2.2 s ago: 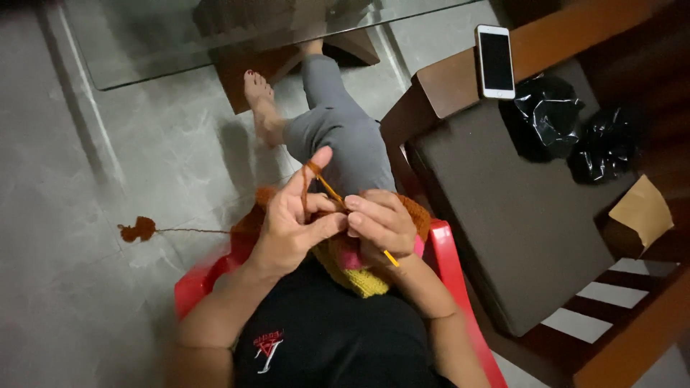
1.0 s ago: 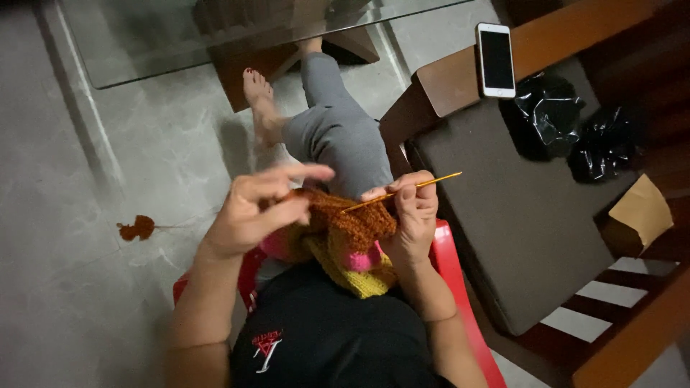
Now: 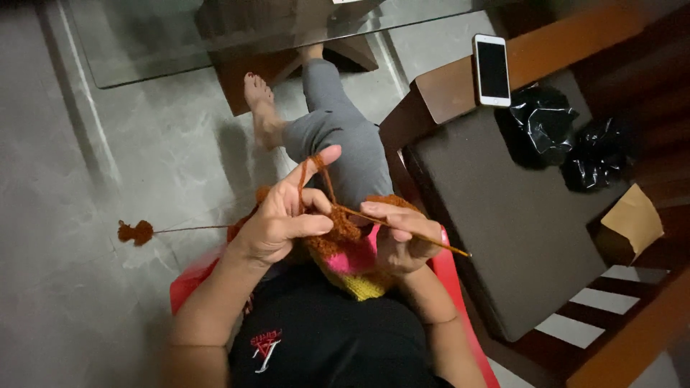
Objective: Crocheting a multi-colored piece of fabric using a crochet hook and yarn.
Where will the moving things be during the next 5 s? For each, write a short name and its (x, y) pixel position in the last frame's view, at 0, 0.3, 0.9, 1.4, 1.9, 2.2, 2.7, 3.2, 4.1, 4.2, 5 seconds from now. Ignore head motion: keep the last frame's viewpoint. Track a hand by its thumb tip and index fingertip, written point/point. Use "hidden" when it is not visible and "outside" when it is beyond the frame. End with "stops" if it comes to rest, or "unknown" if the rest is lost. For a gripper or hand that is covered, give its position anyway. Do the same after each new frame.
gold crochet hook: (403, 230) (410, 225) (384, 200) (366, 210) (358, 208) (390, 193) (399, 189) (394, 215) (384, 209) (394, 208) (410, 156)
yellow, pink and brown crocheted fabric: (347, 257) (348, 258) (349, 253) (348, 256) (347, 258) (351, 254) (350, 257) (350, 256) (350, 256) (349, 256) (266, 218)
left hand: (334, 230)/(333, 151) (325, 231)/(332, 162) (347, 217)/(316, 150) (349, 220)/(318, 155) (351, 225)/(330, 157) (347, 227)/(349, 173) (349, 231)/(346, 175) (340, 225)/(341, 180) (347, 227)/(344, 199) (349, 221)/(344, 197) (56, 128)/(39, 93)
right hand: (399, 238)/(382, 222) (423, 232)/(399, 224) (381, 197)/(376, 196) (356, 217)/(355, 209) (341, 226)/(357, 219) (400, 185)/(396, 185) (406, 182)/(397, 182) (393, 220)/(391, 217) (382, 210)/(370, 208) (387, 206)/(376, 206) (389, 239)/(391, 221)

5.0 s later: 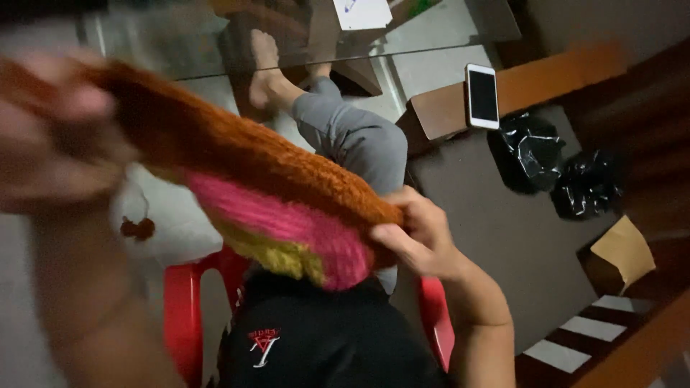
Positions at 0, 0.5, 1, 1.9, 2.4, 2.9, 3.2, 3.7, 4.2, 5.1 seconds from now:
gold crochet hook: (400, 162) (411, 130) (433, 162) (426, 176) (429, 178) (439, 183) (423, 199) (458, 197) (439, 200) (438, 204)
yellow, pink and brown crocheted fabric: (264, 199) (327, 228) (348, 228) (352, 234) (353, 235) (354, 238) (353, 243) (360, 235) (358, 241) (356, 242)
left hand: (99, 102)/(89, 74) (380, 139)/(358, 136) (405, 154)/(383, 159) (399, 183)/(370, 116) (405, 188)/(380, 121) (409, 194)/(383, 125) (405, 190)/(378, 131) (408, 194)/(393, 129) (415, 201)/(401, 137) (411, 205)/(400, 145)
right hand: (375, 233)/(378, 218) (444, 208)/(454, 181) (423, 158)/(412, 152) (426, 175)/(418, 171) (445, 175)/(429, 175) (448, 183)/(432, 181) (416, 201)/(411, 195) (463, 199)/(448, 196) (442, 199)/(431, 196) (430, 206)/(420, 197)

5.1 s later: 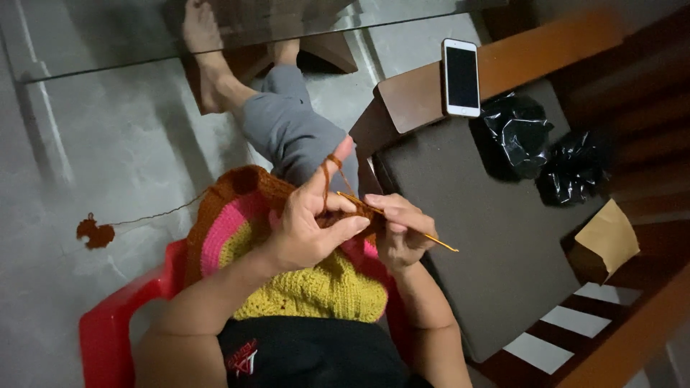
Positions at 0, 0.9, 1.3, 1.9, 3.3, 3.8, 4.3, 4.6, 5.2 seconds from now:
gold crochet hook: (398, 222) (410, 233) (412, 237) (403, 237) (416, 204) (414, 217) (414, 201) (415, 204) (407, 199)
left hand: (364, 227)/(351, 152) (337, 221)/(360, 165) (342, 219)/(354, 156) (360, 223)/(356, 156) (361, 230)/(359, 163) (338, 224)/(356, 168) (365, 215)/(353, 157) stops
right hand: (388, 226)/(378, 213) (418, 241)/(399, 228) (411, 241)/(400, 228) (394, 244)/(387, 228) (427, 205)/(411, 202) (426, 218)/(409, 212) (428, 203)/(413, 199) (420, 203)/(409, 201) (413, 199)/(402, 197)

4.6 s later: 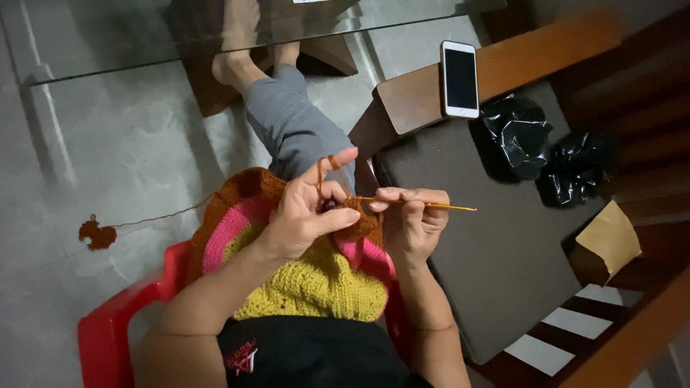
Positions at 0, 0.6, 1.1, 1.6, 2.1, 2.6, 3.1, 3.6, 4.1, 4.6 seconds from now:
gold crochet hook: (414, 204) (406, 198) (399, 203) (395, 190) (407, 192) (391, 235) (414, 241) (413, 208) (407, 207) (375, 223)
left hand: (361, 221)/(353, 156) (362, 216)/(353, 155) (348, 219)/(342, 158) (350, 212)/(345, 158) (347, 216)/(347, 170) (343, 203)/(347, 182) (346, 215)/(345, 187) (346, 210)/(346, 196) (355, 226)/(340, 156) (353, 220)/(337, 148)
right hand: (419, 202)/(408, 200) (413, 198)/(402, 196) (389, 203)/(384, 202) (409, 191)/(391, 189) (421, 188)/(403, 189) (373, 234)/(374, 230) (410, 253)/(392, 232) (417, 209)/(403, 206) (417, 207)/(403, 205) (363, 226)/(362, 218)

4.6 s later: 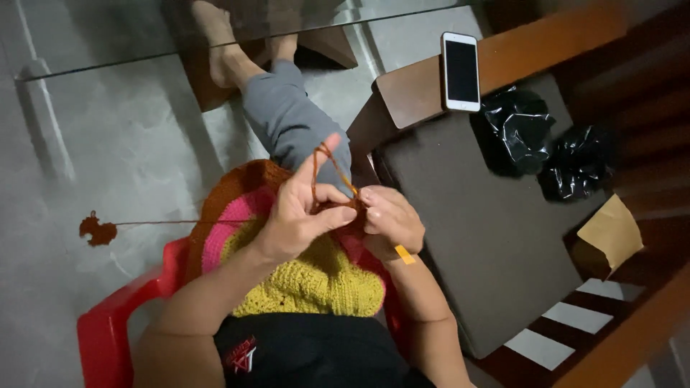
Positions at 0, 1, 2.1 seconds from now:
gold crochet hook: (376, 219) (416, 203) (420, 227)
left hand: (355, 216)/(338, 142) (316, 190)/(306, 207) (342, 208)/(315, 120)
right hand: (365, 221)/(364, 214) (424, 201)/(409, 202) (417, 231)/(412, 219)

